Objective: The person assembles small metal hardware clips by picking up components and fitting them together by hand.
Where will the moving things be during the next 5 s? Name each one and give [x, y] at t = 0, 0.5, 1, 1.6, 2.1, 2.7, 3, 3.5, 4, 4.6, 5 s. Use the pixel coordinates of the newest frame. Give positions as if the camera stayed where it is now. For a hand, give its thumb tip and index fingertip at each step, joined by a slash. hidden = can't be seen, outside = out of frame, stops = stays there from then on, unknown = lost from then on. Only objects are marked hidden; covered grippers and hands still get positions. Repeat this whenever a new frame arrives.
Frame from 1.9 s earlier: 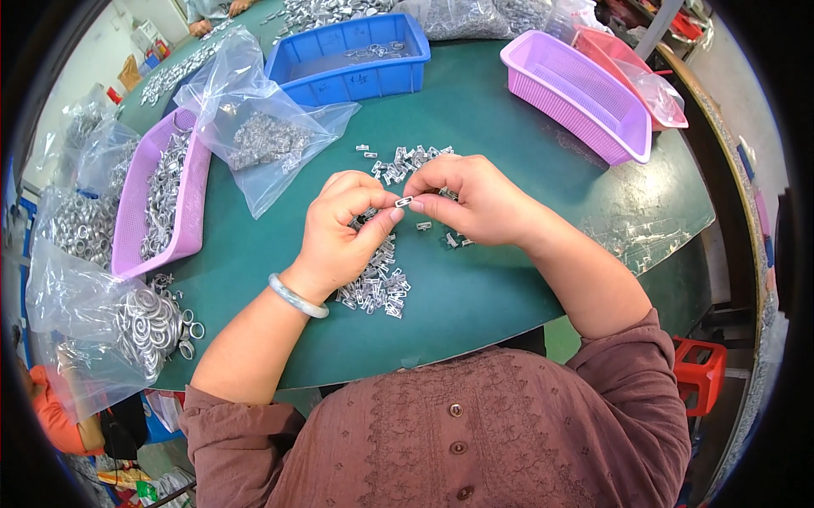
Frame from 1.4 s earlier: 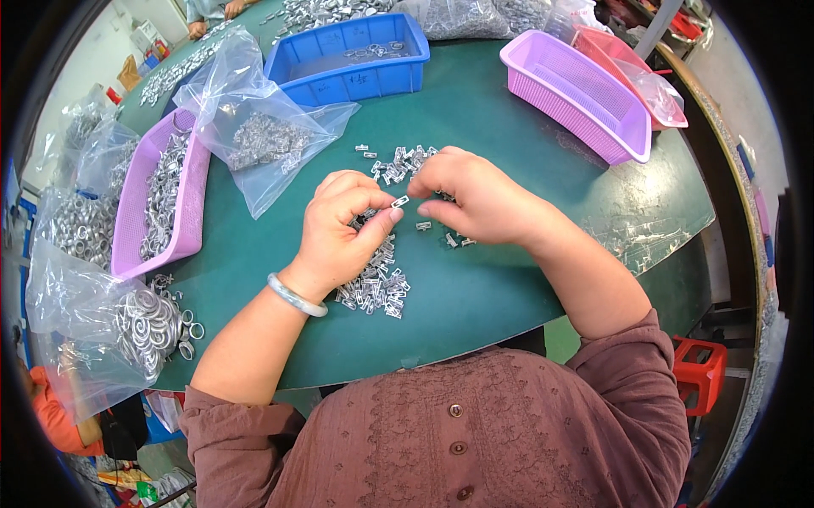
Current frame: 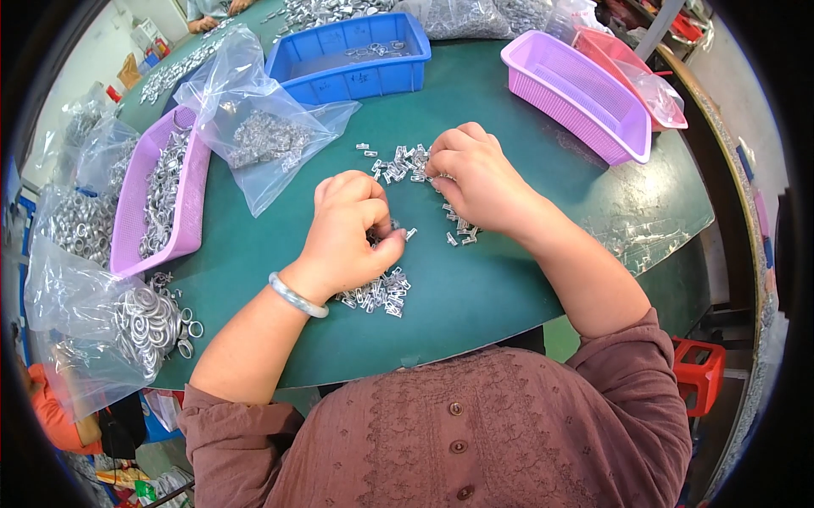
small silver metal clip: hidden [415, 195] [402, 195] [402, 201] [402, 203] [409, 265] stops
small silver metal clip: hidden hidden hidden hidden hidden [424, 188] [418, 196] [402, 201] [402, 201] hidden hidden
left hand: [391, 233]/[386, 224] [397, 243]/[396, 235] [390, 210]/[387, 198] [389, 203]/[386, 204] [393, 207]/[392, 199] [385, 229]/[382, 227] [390, 221]/[388, 215] [392, 208]/[386, 205] [396, 213]/[391, 200] [391, 249]/[377, 242] [404, 229]/[400, 216]
right hand: [436, 183]/[429, 177] [429, 199]/[422, 191] [414, 197]/[413, 193] [411, 201]/[407, 200] [423, 195]/[416, 187] [435, 187]/[428, 184] [427, 194]/[425, 190] [411, 196]/[410, 196] [412, 207]/[414, 198] [444, 199]/[445, 197] [415, 203]/[414, 197]

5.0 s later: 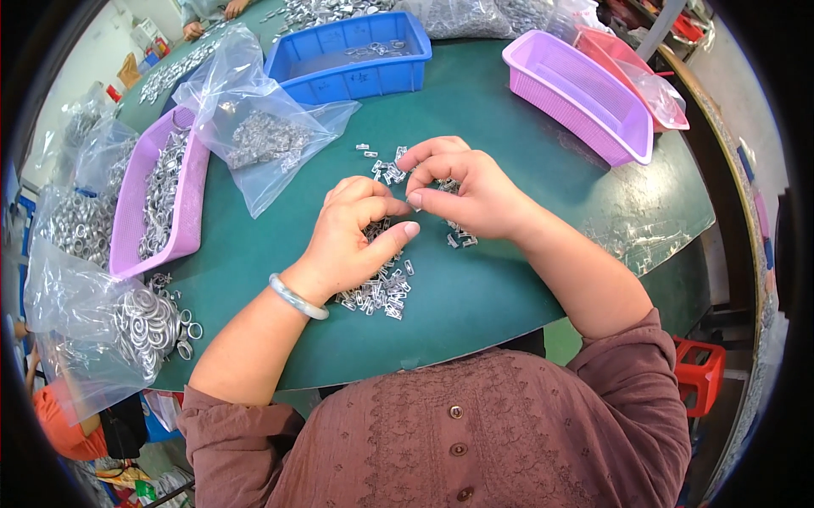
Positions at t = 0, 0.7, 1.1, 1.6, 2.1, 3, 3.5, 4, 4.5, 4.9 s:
small silver metal clip: [416, 208] [400, 208] [401, 202] hidden hidden hidden hidden hidden hidden hidden
left hand: [404, 230]/[400, 217] [393, 218]/[386, 214] [390, 213]/[384, 207] [405, 238]/[396, 233] [424, 242]/[424, 241] [426, 243]/[424, 240] [427, 242]/[426, 237] [426, 235]/[423, 232] stops
right hand: [416, 204]/[414, 198] [410, 214]/[411, 205] [413, 207]/[411, 198] [450, 204]/[435, 180] [451, 196]/[436, 182] [455, 193]/[441, 180] [452, 190]/[442, 181] [448, 182]/[439, 175] [452, 181]/[447, 176] [449, 178]/[446, 177]

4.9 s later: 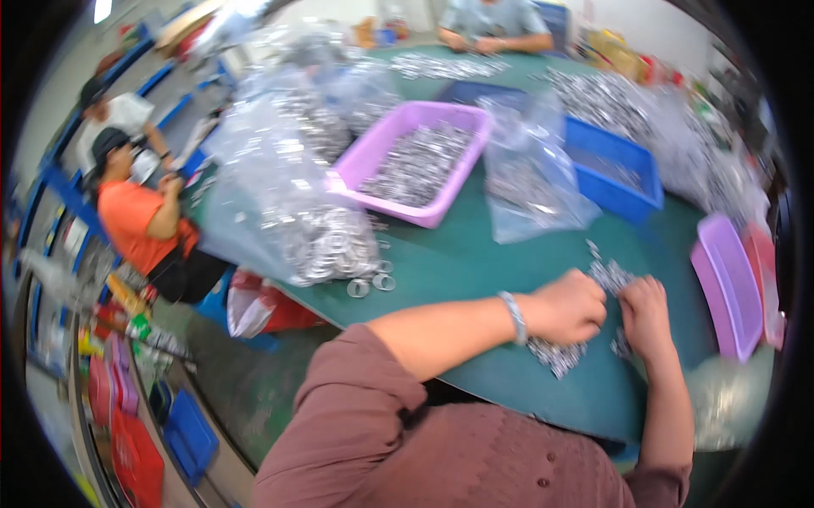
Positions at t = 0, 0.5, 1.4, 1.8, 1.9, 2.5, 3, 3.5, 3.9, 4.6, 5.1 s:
small silver metal clip: hidden hidden [596, 300] [596, 297] [595, 298] [595, 298] [584, 336] [584, 336] [584, 336] hidden hidden
left hand: [591, 332]/[589, 326] [577, 321]/[583, 318] [589, 303]/[591, 299] [590, 300]/[590, 298] [590, 301]/[591, 298] [587, 305]/[588, 300] [574, 320]/[567, 313] [586, 300]/[583, 295] [590, 302]/[589, 294] [577, 309]/[577, 304] [582, 296]/[580, 293]
right hand: [623, 299]/[622, 298] [622, 294]/[617, 288] [604, 298]/[601, 300] [601, 299]/[597, 307] [601, 300]/[598, 307] [608, 295]/[608, 292] [605, 294]/[605, 289] [600, 302]/[605, 296] [601, 304]/[606, 294] [603, 294]/[604, 290] [604, 297]/[604, 293]

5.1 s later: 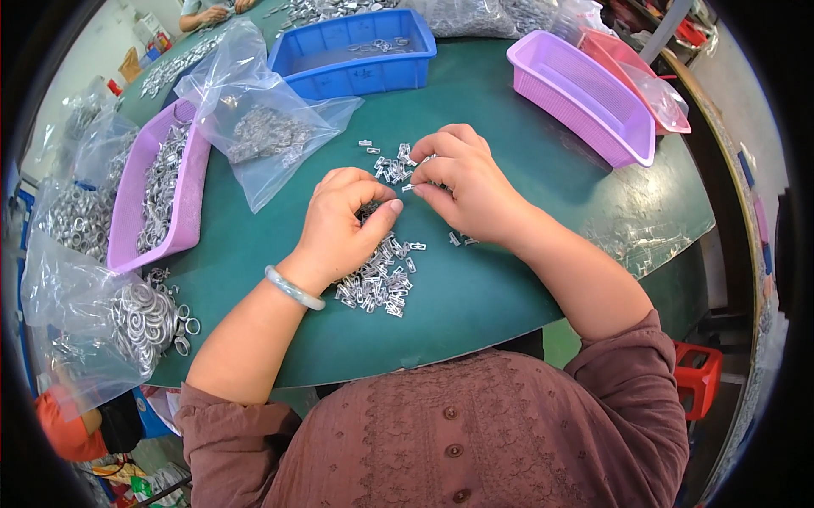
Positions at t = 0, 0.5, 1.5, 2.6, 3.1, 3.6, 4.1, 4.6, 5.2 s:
small silver metal clip: [408, 188] [403, 195] [403, 197] [400, 202] [399, 202] hidden hidden hidden hidden
left hand: [390, 206]/[386, 203] [392, 202]/[389, 200] [392, 204]/[390, 200] [385, 196]/[387, 212] [385, 196]/[386, 213] [377, 192]/[374, 207] [380, 202]/[376, 205] [384, 200]/[379, 200] [392, 201]/[390, 204]
right hand: [421, 189]/[419, 184] [416, 199]/[412, 191] [417, 203]/[416, 195] [411, 202]/[408, 207] [409, 202]/[408, 207] [408, 182]/[407, 176] [400, 78]/[398, 73] [414, 173]/[411, 167] [416, 203]/[421, 198]

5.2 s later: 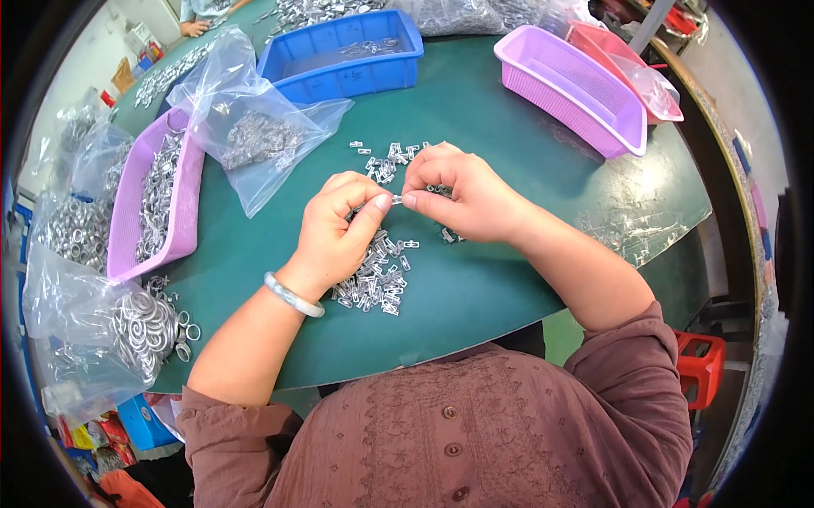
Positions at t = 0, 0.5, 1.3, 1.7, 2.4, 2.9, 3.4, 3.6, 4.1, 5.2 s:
small silver metal clip: [397, 199] [401, 202] [403, 205] [417, 249] hidden hidden hidden hidden hidden hidden
left hand: [385, 200]/[383, 203] [388, 205]/[390, 202] [392, 214]/[394, 203] [400, 252]/[402, 244] [379, 213]/[372, 212] [387, 208]/[384, 207] [391, 213]/[388, 205] [391, 214]/[388, 205] [396, 243]/[393, 238] [383, 197]/[381, 194]
right hand: [409, 202]/[414, 197] [415, 208]/[417, 202] [419, 209]/[418, 198] [415, 184]/[405, 176] [411, 193]/[399, 188] [411, 204]/[408, 201] [413, 205]/[410, 196] [414, 206]/[409, 195] [407, 182]/[394, 169] [405, 195]/[398, 184]

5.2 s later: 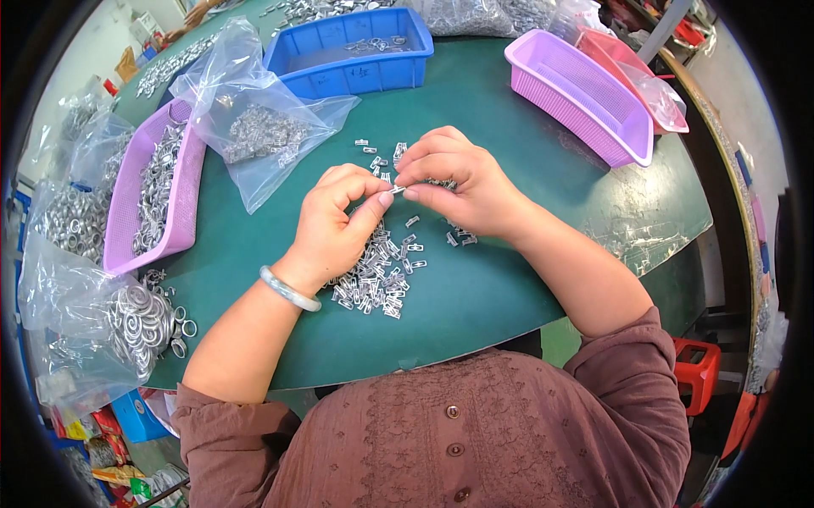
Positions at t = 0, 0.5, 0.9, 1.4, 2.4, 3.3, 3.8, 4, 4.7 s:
left hand: [385, 198]/[384, 194] [388, 204]/[386, 196] [390, 209]/[386, 197] [395, 238]/[391, 231] [393, 208]/[389, 201] [389, 227]/[382, 222] [386, 218]/[381, 214] [386, 216]/[382, 211] [387, 199]/[386, 205]

